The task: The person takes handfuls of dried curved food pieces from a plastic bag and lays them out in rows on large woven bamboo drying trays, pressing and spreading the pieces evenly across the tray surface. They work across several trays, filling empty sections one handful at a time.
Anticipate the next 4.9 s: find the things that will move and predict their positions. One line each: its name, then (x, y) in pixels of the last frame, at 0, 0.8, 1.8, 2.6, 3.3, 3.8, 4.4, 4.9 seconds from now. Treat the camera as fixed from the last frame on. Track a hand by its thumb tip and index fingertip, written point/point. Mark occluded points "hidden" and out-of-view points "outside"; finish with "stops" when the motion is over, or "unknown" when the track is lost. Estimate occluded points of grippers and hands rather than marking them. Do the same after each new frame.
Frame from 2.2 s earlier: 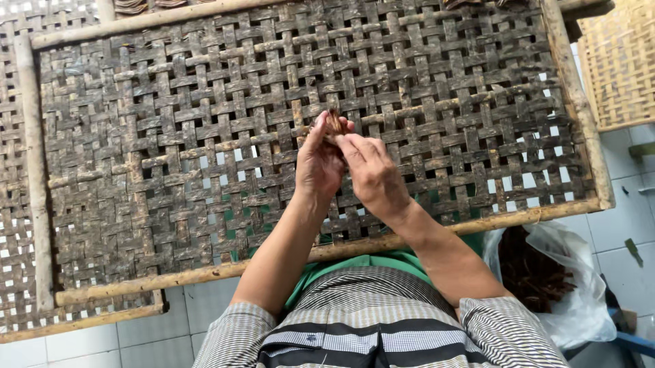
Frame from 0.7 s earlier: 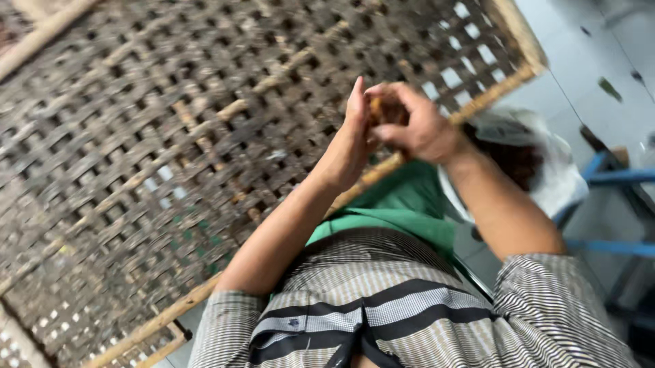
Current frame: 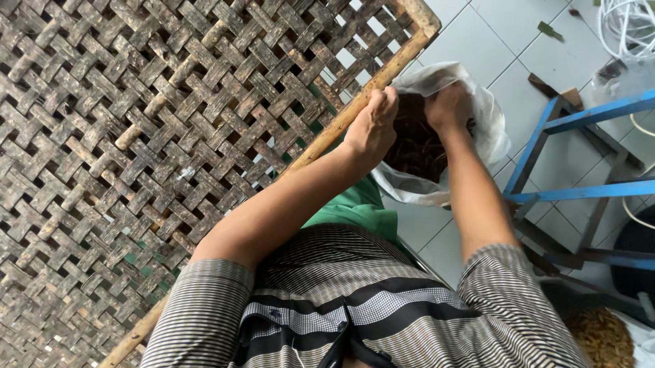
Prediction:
handful of dried curved brown slices: outside outside outside outside (97, 19) (149, 37) (181, 59) (203, 44)
left hand: (379, 131)/(377, 111) (162, 49)/outside (167, 75)/(110, 46) (165, 75)/(116, 52) (133, 62)/(100, 42) (158, 31)/(164, 27) (191, 39)/(199, 37) (214, 38)/(206, 25)
right hand: (420, 85)/(425, 76) (385, 81)/(383, 68) outside outside (138, 2)/(129, 8) outside outside (220, 44)/(218, 37)

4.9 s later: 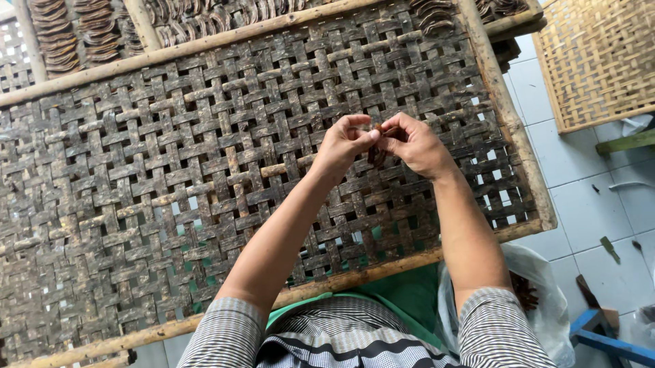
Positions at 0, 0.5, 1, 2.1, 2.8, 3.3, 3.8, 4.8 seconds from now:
handful of dried curved brown slices: (382, 144) (347, 133) (348, 136) (346, 137) (344, 138) (342, 136) (361, 132) (318, 199)
left hand: (376, 133)/(371, 117) (361, 132)/(357, 116) (363, 140)/(358, 122) (359, 139)/(356, 123) (357, 142)/(353, 125) (355, 136)/(353, 122) (352, 113)/(355, 104) (281, 171)/(282, 153)
right hand: (379, 139)/(379, 133) (447, 23)/(442, 21) (444, 28)/(435, 18) (445, 34)/(441, 26) (440, 23)/(434, 3) (431, 10)/outside (362, 127)/(358, 124) (313, 190)/(304, 186)

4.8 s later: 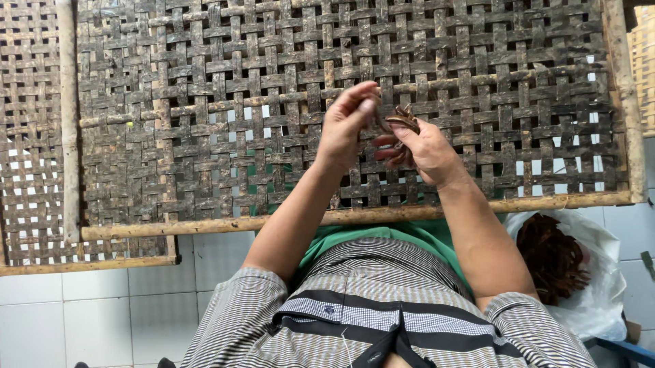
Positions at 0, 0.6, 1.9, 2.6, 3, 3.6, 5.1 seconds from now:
empty dark woven bamboo tray: (340, 94) (340, 94) (340, 94) (340, 94) (332, 94) (308, 102) (10, 126)
handful of dried curved brown slices: (400, 136) (398, 137) (377, 135) hidden hidden hidden hidden
left hand: (370, 100)/(373, 83) (400, 136)/(395, 108) (380, 120)/(383, 108) (498, 219)/(504, 174) (193, 158)/(147, 152) (113, 221)/(137, 197) (77, 211)/(73, 210)
right hand: (399, 126)/(386, 123) (402, 126)/(385, 125) (410, 132)/(406, 120) (523, 276)/(537, 250) (496, 202)/(482, 204) (537, 186)/(521, 165) outside

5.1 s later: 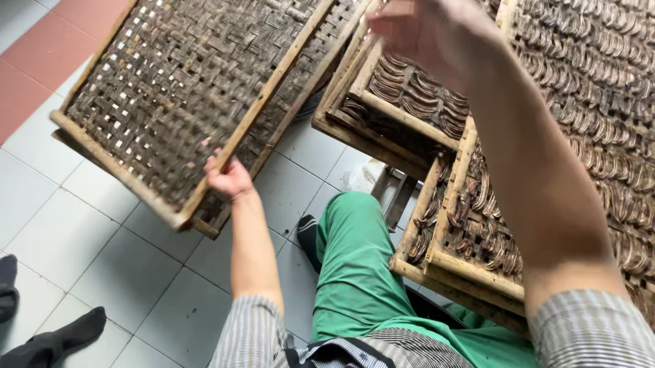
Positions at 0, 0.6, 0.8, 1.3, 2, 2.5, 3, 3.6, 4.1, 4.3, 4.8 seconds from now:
empty dark woven bamboo tray: (213, 56) (196, 78) (187, 83) (236, 60) stops
small bunch of dried brown slices: hidden (458, 216) (458, 216) (458, 216) (458, 216) (454, 207) (452, 227) (490, 219) (509, 255) (514, 255) (519, 267)
left hand: (199, 149)/(195, 146) (214, 136)/(228, 128) (198, 133)/(214, 126) (415, 255)/(413, 212) (424, 209)/(435, 210) (448, 195)/(438, 194) (443, 220)/(448, 206) (484, 194)/(495, 191) (501, 265)/(504, 233) (498, 264)/(516, 231) (488, 262)/(526, 252)
right hand: (421, 11)/(386, 27) (598, 271)/(573, 259) (596, 298)/(575, 286) (545, 285)/(496, 261) (548, 331)/(530, 315) (536, 324)/(523, 310) (498, 287)/(508, 274) (517, 281)/(526, 262) (500, 271)/(496, 260) (504, 273)/(503, 265) (541, 280)/(534, 272)

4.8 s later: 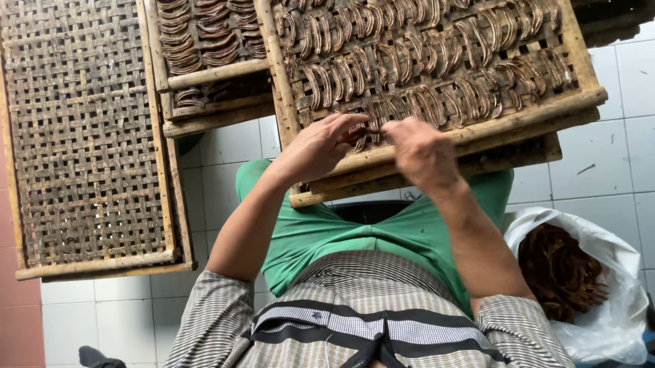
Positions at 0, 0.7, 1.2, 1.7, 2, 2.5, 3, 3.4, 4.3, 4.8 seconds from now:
bamboo tray filled with rows of dried slices: (411, 22) (411, 22) (411, 22) (411, 22) (411, 22) (411, 22) (411, 22) (411, 22) outside outside
small bunch of dried brown slices: (362, 133) (382, 116) (392, 162) (392, 161) (400, 164) hidden hidden hidden hidden hidden
left hand: (348, 145)/(364, 113) (377, 112)/(367, 106) (384, 158)/(368, 155) (394, 169)/(375, 163) (401, 170)/(386, 164) (462, 179)/(468, 168) (511, 294)/(524, 269) (449, 197)/(469, 180) (284, 40)/(285, 27) outside
right hand: (399, 126)/(392, 123) (394, 120)/(385, 126) (396, 176)/(412, 167) (406, 173)/(407, 160) (403, 174)/(403, 162) (531, 234)/(530, 221) (555, 249)/(578, 238) (541, 265)/(556, 253) (445, 147)/(405, 136) (535, 107)/(517, 102)

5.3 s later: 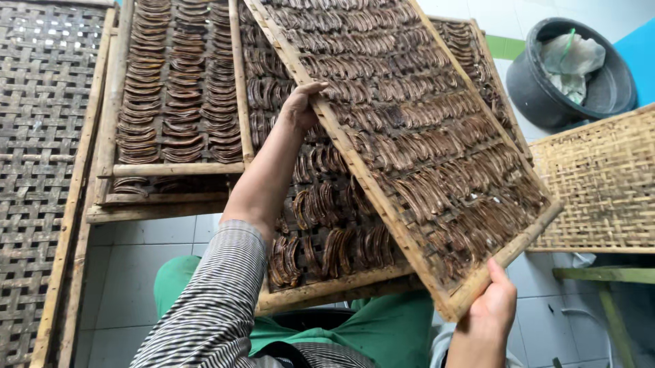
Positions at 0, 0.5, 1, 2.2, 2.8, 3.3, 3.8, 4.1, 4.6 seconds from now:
bamboo tray filled with rows of dried slices: (394, 102) (518, 138) (374, 169) (281, 207) stops
few dried curved brown slices: hidden hidden hidden (329, 227) (329, 211) (310, 231) (310, 242) (324, 259) (327, 219)
left hand: (326, 72)/(332, 74) (454, 55)/(453, 49) (363, 268)/(366, 262) (327, 269)/(326, 258) (321, 216)/(325, 209) (309, 234)/(306, 229) (308, 240)/(308, 242) (325, 264)/(326, 264) (325, 224)/(328, 221)
right hand: (495, 262)/(479, 249) (584, 284)/(597, 297) (599, 286)/(618, 263) (402, 225)/(401, 222) (406, 236)/(407, 228) (359, 216)/(360, 211) (369, 224)/(366, 218) (326, 268)/(331, 259) (367, 219)/(361, 213)

